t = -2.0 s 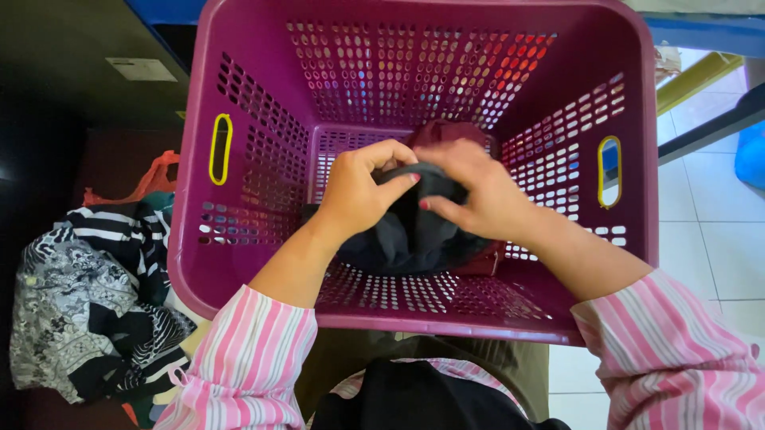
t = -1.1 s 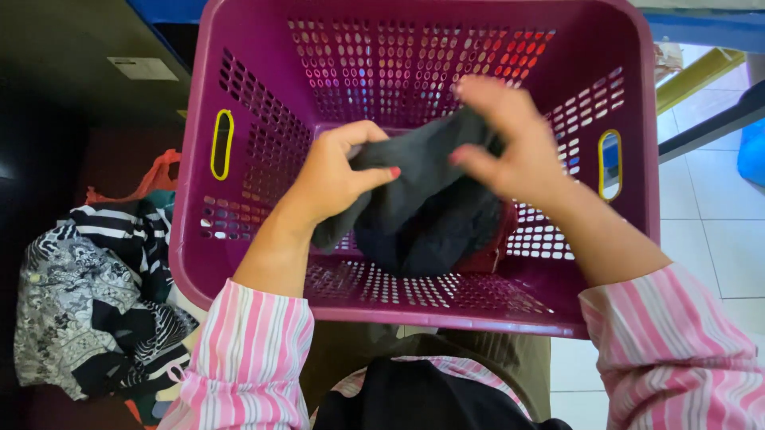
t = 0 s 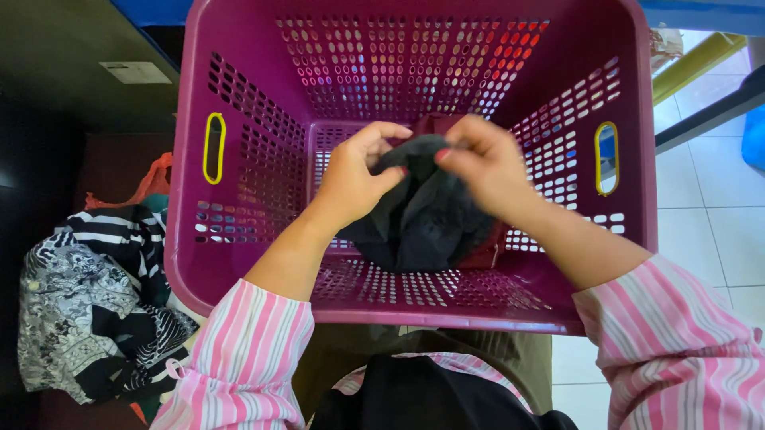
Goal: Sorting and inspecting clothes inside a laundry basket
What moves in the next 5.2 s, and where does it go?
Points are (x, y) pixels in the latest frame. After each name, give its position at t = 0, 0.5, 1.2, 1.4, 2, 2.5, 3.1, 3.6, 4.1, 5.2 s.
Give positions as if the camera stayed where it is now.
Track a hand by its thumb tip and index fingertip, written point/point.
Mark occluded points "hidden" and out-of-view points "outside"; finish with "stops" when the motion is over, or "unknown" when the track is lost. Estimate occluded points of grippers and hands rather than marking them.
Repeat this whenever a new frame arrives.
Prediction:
dark gray garment: (421, 205) (416, 210) (428, 185) (418, 219) (452, 168) (421, 211) (421, 223) (435, 186) (420, 219) (426, 220)
left hand: (406, 173)/(411, 134) (401, 178)/(400, 165) (384, 145)/(386, 145) (416, 177)/(422, 168) (352, 139)/(369, 126) (401, 180)/(410, 161) (411, 180)/(416, 164) (366, 143)/(373, 117) (416, 181)/(414, 177) (428, 197)/(437, 168)
right hand: (442, 152)/(448, 146) (417, 198)/(423, 121) (507, 127)/(490, 120) (426, 204)/(427, 113) (566, 91)/(544, 78) (444, 171)/(426, 159) (421, 204)/(412, 129) (494, 122)/(485, 119) (419, 201)/(415, 118) (447, 177)/(426, 165)

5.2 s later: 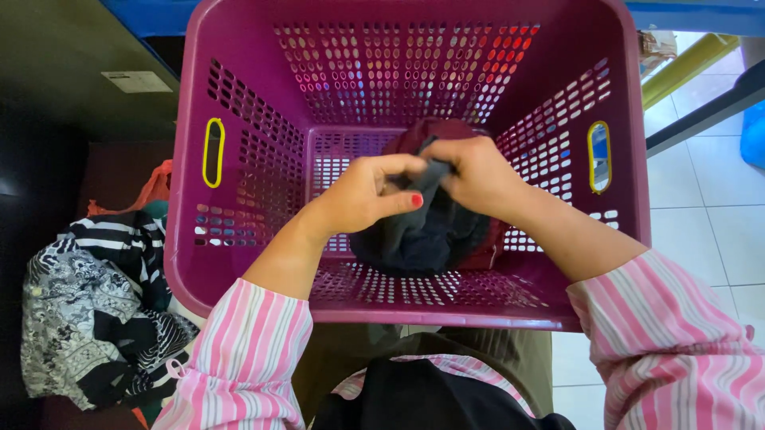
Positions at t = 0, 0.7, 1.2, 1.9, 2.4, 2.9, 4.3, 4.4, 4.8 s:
dark gray garment: (421, 221) (441, 182) (418, 229) (424, 218) (414, 224) (420, 223) (433, 190) (421, 204) (407, 226)
left hand: (423, 199)/(431, 169) (367, 186)/(372, 166) (407, 209)/(412, 185) (396, 198)/(407, 183) (395, 205)/(400, 192) (411, 206)/(410, 187) (381, 170)/(386, 168) (386, 175)/(390, 175) (393, 222)/(395, 193)
right hand: (441, 179)/(420, 167) (507, 105)/(500, 114) (420, 213)/(396, 142) (434, 210)/(425, 117) (434, 185)/(428, 176) (436, 201)/(415, 143) (499, 153)/(472, 137) (473, 172)/(448, 140) (432, 194)/(417, 184)

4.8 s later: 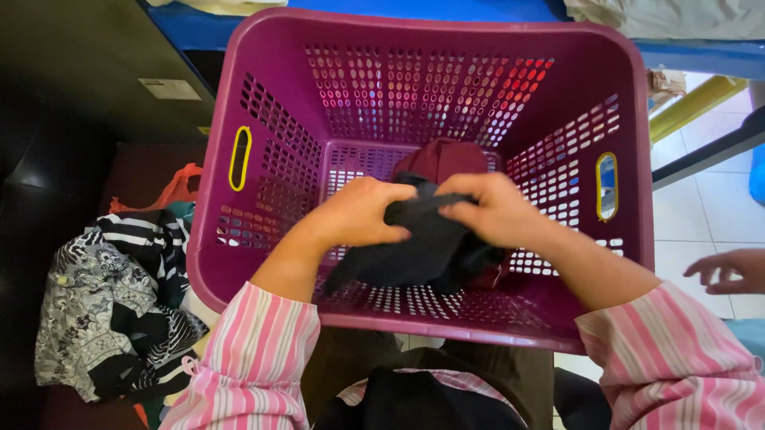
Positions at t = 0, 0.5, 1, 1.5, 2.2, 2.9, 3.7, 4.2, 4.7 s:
dark gray garment: (418, 241) (419, 234) (445, 212) (433, 239) (435, 216) (435, 242) (442, 208) (435, 243) (437, 237)
left hand: (405, 236)/(409, 208) (406, 214)/(417, 196) (392, 202)/(397, 170) (425, 216)/(436, 189) (407, 199)/(411, 178) (427, 222)/(431, 194) (413, 183)/(420, 167) (435, 226)/(443, 189) (428, 202)/(430, 197)
right hand: (445, 212)/(430, 202) (448, 211)/(435, 155) (482, 158)/(483, 153) (436, 197)/(430, 170) (476, 161)/(475, 156) (439, 201)/(436, 179) (486, 161)/(493, 155) (442, 216)/(433, 181) (428, 215)/(421, 171)

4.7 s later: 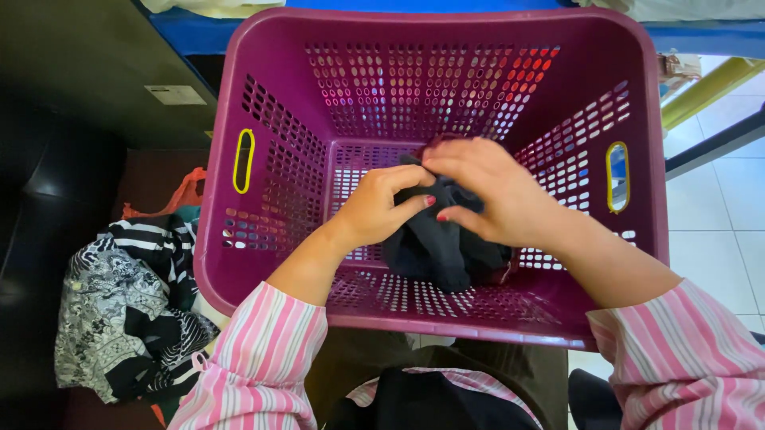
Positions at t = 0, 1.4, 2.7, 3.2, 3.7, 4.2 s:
dark gray garment: (442, 233) (447, 209) (464, 207) (439, 216) (446, 216) (470, 192)
left hand: (432, 198)/(434, 193) (412, 181)/(417, 170) (421, 214)/(416, 199) (408, 179)/(413, 163) (405, 194)/(407, 177) (438, 237)/(428, 124)
right hand: (432, 211)/(424, 166) (470, 172)/(462, 113) (484, 145)/(479, 122) (471, 173)/(467, 111) (476, 162)/(471, 145) (522, 136)/(500, 114)

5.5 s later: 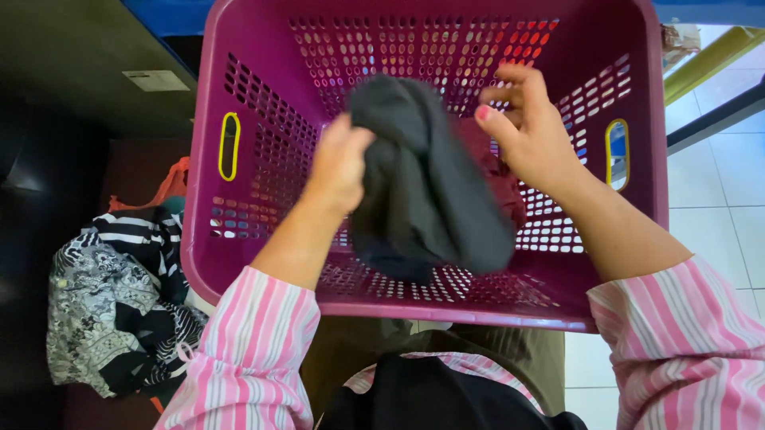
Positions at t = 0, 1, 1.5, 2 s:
dark gray garment: (424, 179) (385, 153) (422, 175) (388, 135)
left hand: (376, 135)/(380, 119) (371, 122)/(323, 75) (401, 164)/(366, 104) (370, 176)/(373, 86)
right hand: (483, 111)/(501, 74) (413, 247)/(430, 122) (451, 159)/(462, 89) (431, 209)/(427, 119)

